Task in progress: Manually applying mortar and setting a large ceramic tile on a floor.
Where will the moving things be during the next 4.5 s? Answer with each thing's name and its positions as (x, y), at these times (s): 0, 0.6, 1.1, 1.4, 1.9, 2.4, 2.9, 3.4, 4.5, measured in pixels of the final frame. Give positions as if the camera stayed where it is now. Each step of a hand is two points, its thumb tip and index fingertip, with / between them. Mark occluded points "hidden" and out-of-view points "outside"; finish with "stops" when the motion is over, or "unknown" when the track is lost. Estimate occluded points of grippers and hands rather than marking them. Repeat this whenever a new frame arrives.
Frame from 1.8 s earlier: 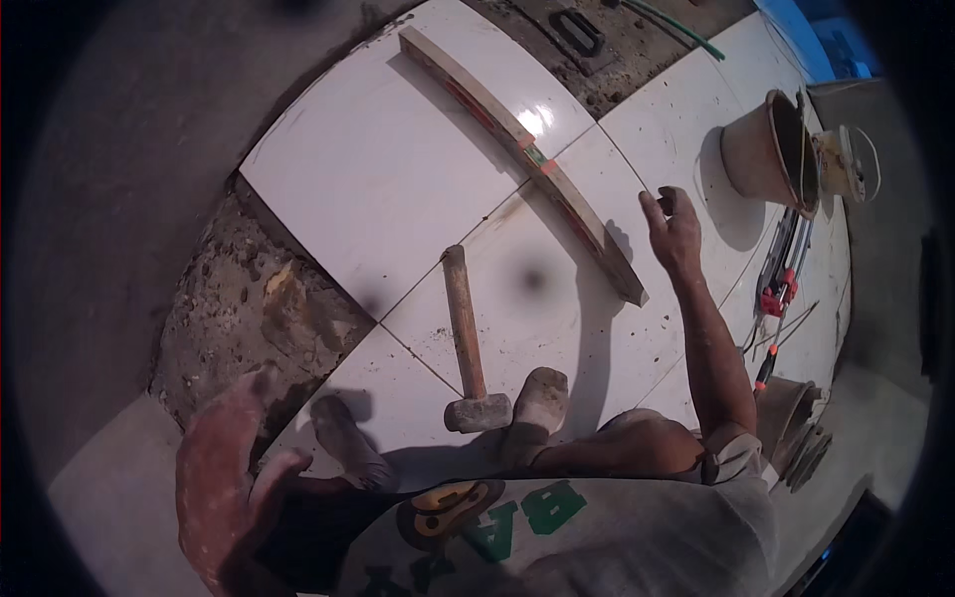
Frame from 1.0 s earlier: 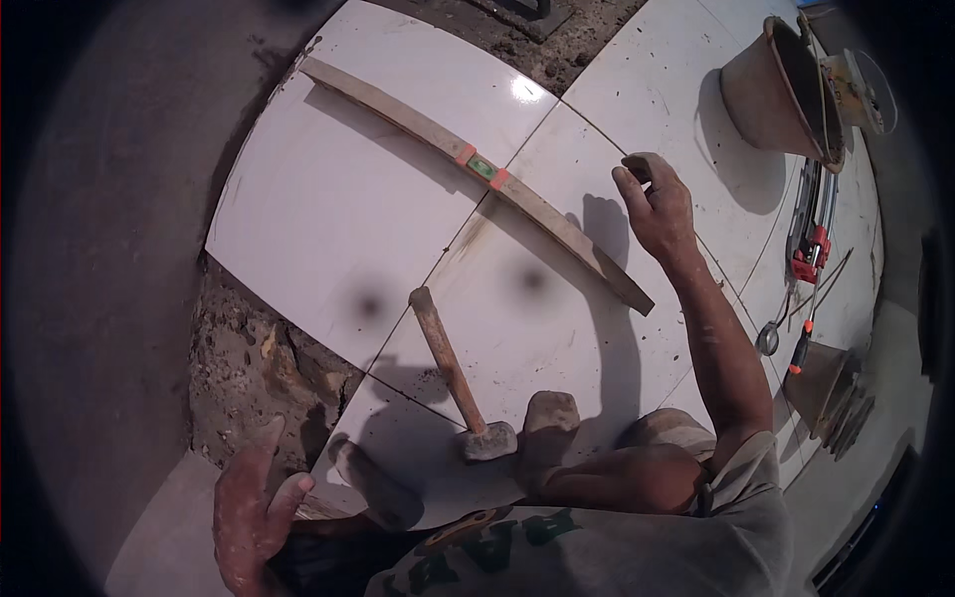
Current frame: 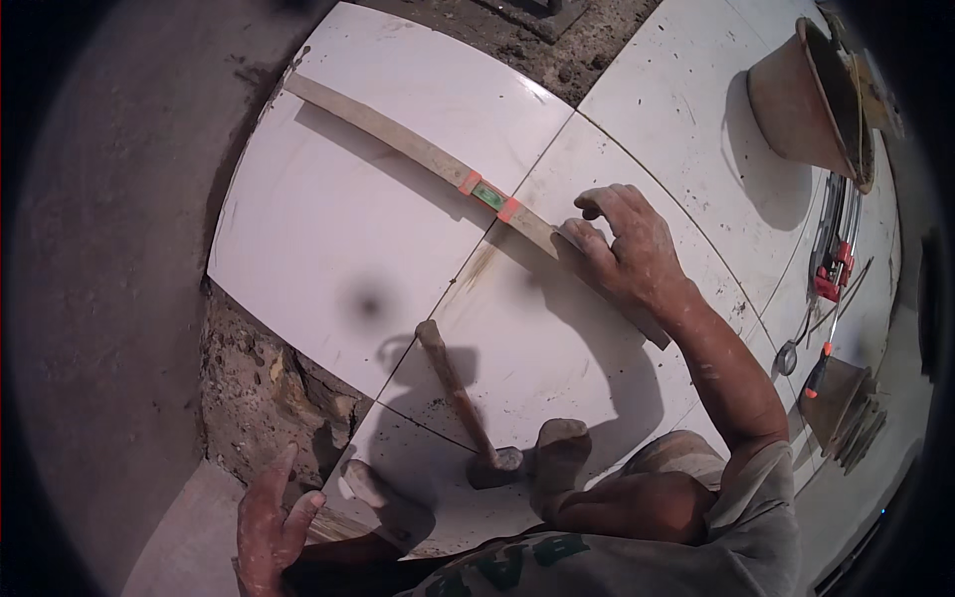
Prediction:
long spirit level with green vial: (489, 196) (486, 195) (490, 197) (494, 196) (496, 195) (496, 193) (496, 195) (467, 209) (389, 304)
left hand: (322, 501)/(288, 453) (320, 491)/(287, 448) (318, 492)/(287, 451) (316, 506)/(286, 459) (300, 508)/(275, 459) (301, 506)/(274, 457) (299, 509)/(273, 459) (297, 515)/(266, 468) (287, 549)/(254, 502)
right hand: (577, 228)/(588, 209) (550, 249)/(571, 221) (555, 252)/(576, 220) (572, 247)/(592, 213) (533, 247)/(565, 224) (530, 247)/(554, 217) (525, 241)/(560, 218) (488, 255)/(517, 240) (432, 333)/(463, 287)

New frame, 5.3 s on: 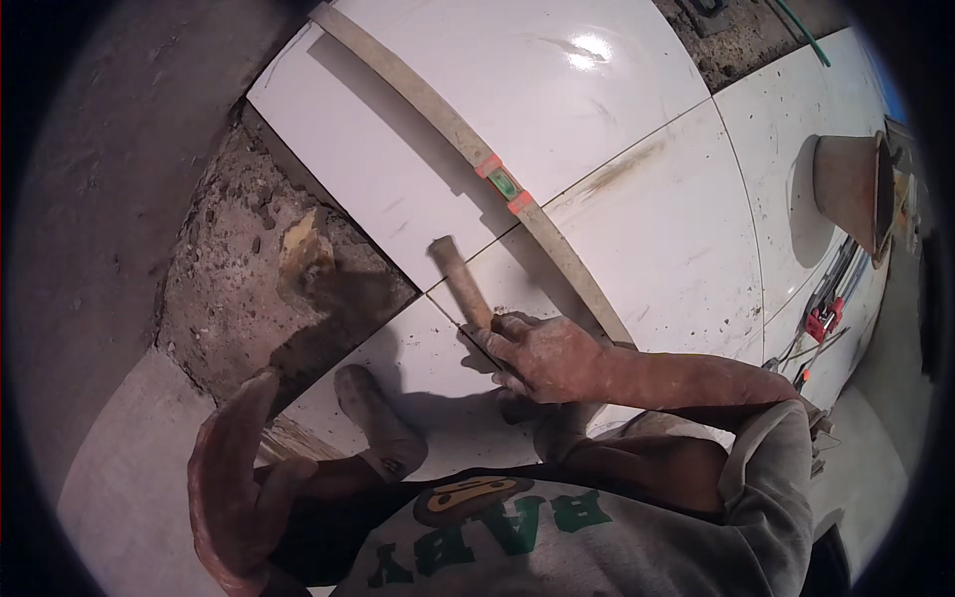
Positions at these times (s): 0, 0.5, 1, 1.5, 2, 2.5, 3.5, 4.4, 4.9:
long spirit level with green vial: (504, 184) (504, 184) (504, 184) (498, 184) (640, 103) stops
left hand: (302, 477)/(260, 389) (312, 474)/(270, 383) (320, 470)/(279, 383) (314, 466)/(279, 384) (331, 469)/(305, 388) (352, 459)/(316, 375) (371, 423)/(333, 340) (382, 417)/(346, 331) (372, 422)/(334, 337)
right hand: (501, 368)/(490, 330) (509, 347)/(519, 321) (513, 342)/(523, 322) (537, 260)/(559, 229) (658, 180)/(675, 174) (676, 176)/(702, 160) (691, 175)/(699, 170) (686, 175)/(699, 161) (673, 180)/(691, 160)

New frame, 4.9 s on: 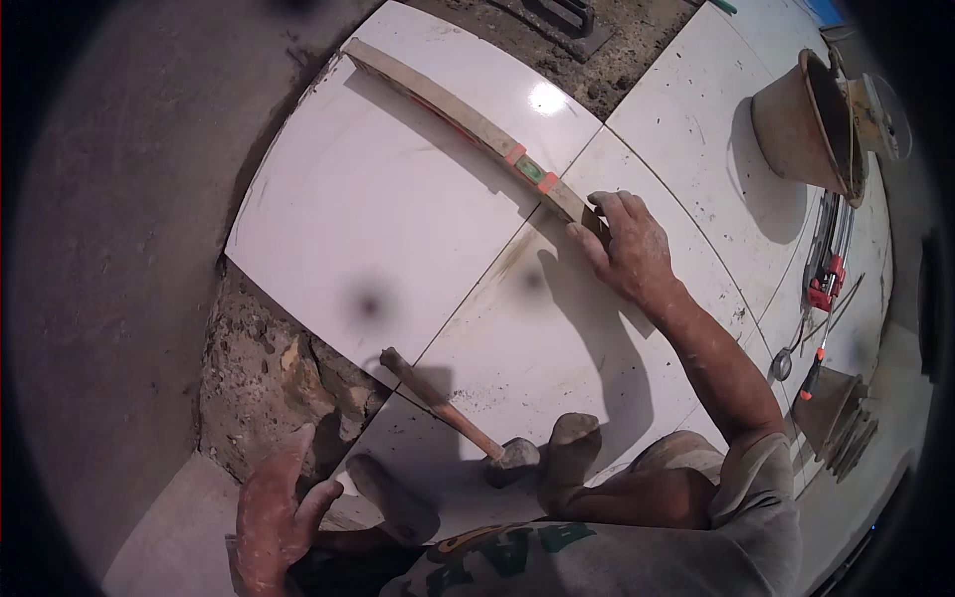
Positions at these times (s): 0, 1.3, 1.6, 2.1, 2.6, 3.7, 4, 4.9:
long spirit level with green vial: (530, 169) (530, 168) (531, 166) (529, 166) (529, 166) (528, 166) (531, 166) (546, 150)
left hand: (337, 492)/(305, 436) (333, 494)/(301, 438) (334, 494)/(301, 438) (335, 495)/(301, 440) (331, 495)/(302, 439) (333, 493)/(301, 438) (334, 496)/(302, 442) (336, 536)/(294, 482)
right hand: (579, 231)/(596, 202) (568, 224)/(585, 208) (570, 224)/(588, 211) (568, 223)/(588, 209) (569, 223)/(588, 210) (568, 223)/(588, 209) (569, 223)/(588, 207) (562, 221)/(574, 179)

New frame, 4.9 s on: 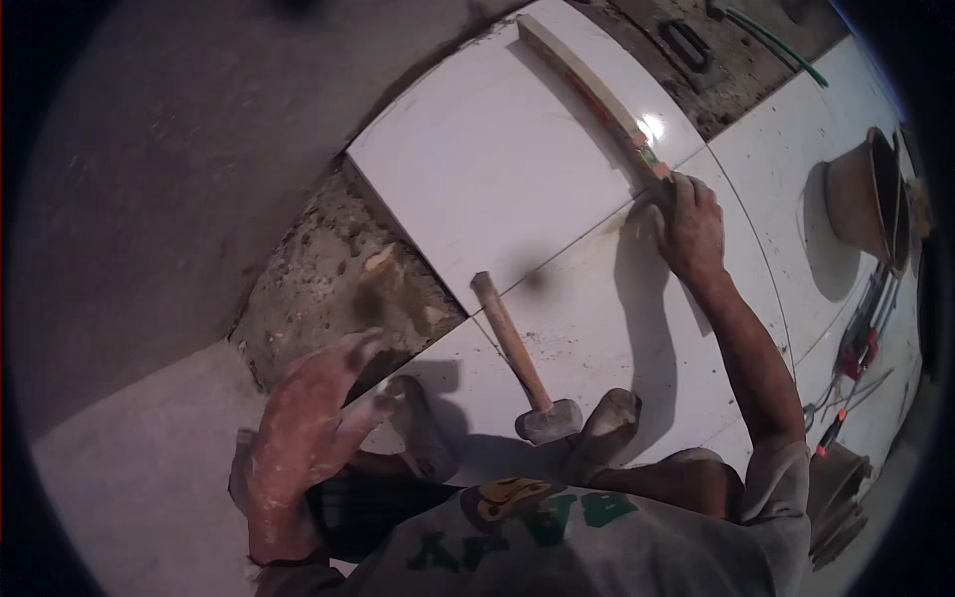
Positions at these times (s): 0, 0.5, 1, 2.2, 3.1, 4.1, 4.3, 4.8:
long spirit level with green vial: (651, 160) (658, 153) (779, 224) (768, 41) stops
rubber mallet with wooden handle: hidden hidden hidden (633, 303) (851, 171) (722, 3) outside outside
flat trowel with black handle: (682, 48) (682, 48) (682, 48) (682, 48) (682, 48) (644, 9) outside (740, 0)
left hand: (389, 410)/(372, 339) (380, 441)/(355, 381) (393, 447)/(367, 375) (428, 386)/(404, 312) (509, 140)/(489, 121) (521, 20)/(491, 14) (527, 50)/(495, 49) (589, 46)/(523, 37)
right hand: (660, 209)/(678, 176) (676, 207)/(692, 191) (768, 259)/(782, 261) (572, 316)/(574, 307) (806, 208)/(814, 211) (685, 42)/(685, 43) (734, 17)/(737, 20) outside

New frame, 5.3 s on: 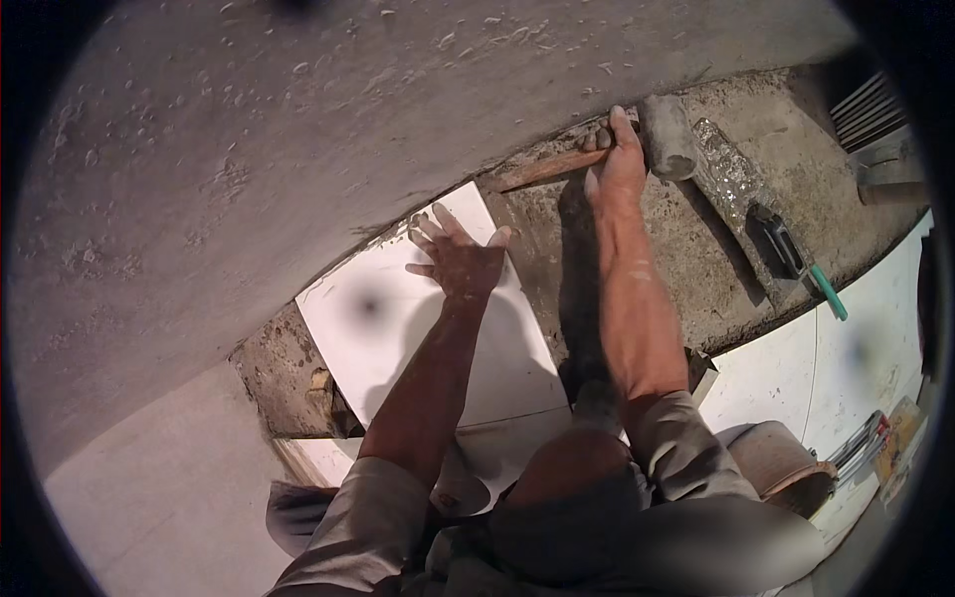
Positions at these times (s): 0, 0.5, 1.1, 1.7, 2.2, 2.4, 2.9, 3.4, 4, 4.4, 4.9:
rubber mallet with wooden handle: (594, 155) (594, 160) (595, 164) (601, 170) (639, 166) (596, 167) (587, 165) (582, 170) (585, 165) (630, 157) (653, 160)
left hand: (507, 238)/(432, 213) (504, 232)/(438, 202) (503, 234)/(438, 200) (503, 234)/(442, 198) stops
right hand: (620, 110)/(613, 123) (620, 108)/(615, 117) (617, 112)/(608, 127) (629, 113)/(622, 126) (651, 117)/(648, 128) (591, 130)/(592, 136) (579, 127)/(578, 131) (600, 116)/(590, 129) (590, 116)/(587, 127) (648, 107)/(639, 118) (688, 114)/(678, 133)

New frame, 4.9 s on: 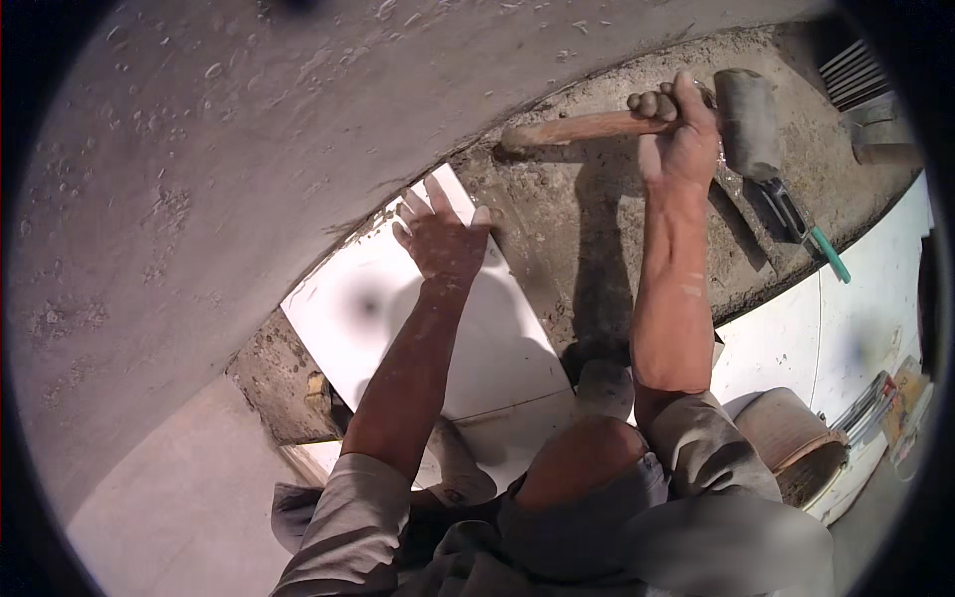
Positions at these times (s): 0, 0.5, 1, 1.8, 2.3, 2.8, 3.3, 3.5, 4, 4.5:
long spirit level with green vial: (710, 355) (710, 355) (710, 355) (710, 355) (710, 355) (710, 355) (710, 355) (710, 355) (710, 355) (623, 481)
rubber mallet with wooden handle: (642, 124) (624, 131) (621, 151) (590, 154) (572, 149) (685, 197) (716, 171) (702, 183) (681, 206) (681, 206)
left hand: (490, 216)/(424, 178) (486, 213)/(423, 179) (482, 217)/(425, 180) (490, 222)/(425, 182) (483, 230)/(426, 194) (469, 215)/(418, 184) (438, 297)/(384, 301) (439, 306)/(389, 308) (439, 297)/(389, 297) (377, 290)/(335, 287)
right hand: (677, 73)/(667, 94) (650, 81)/(641, 95) (639, 89)/(639, 109) (599, 101)/(602, 113) (560, 111)/(545, 125) (676, 136)/(684, 142) (690, 157)/(692, 154) (680, 160)/(681, 148) (746, 291)/(769, 274) (604, 376)/(606, 360)

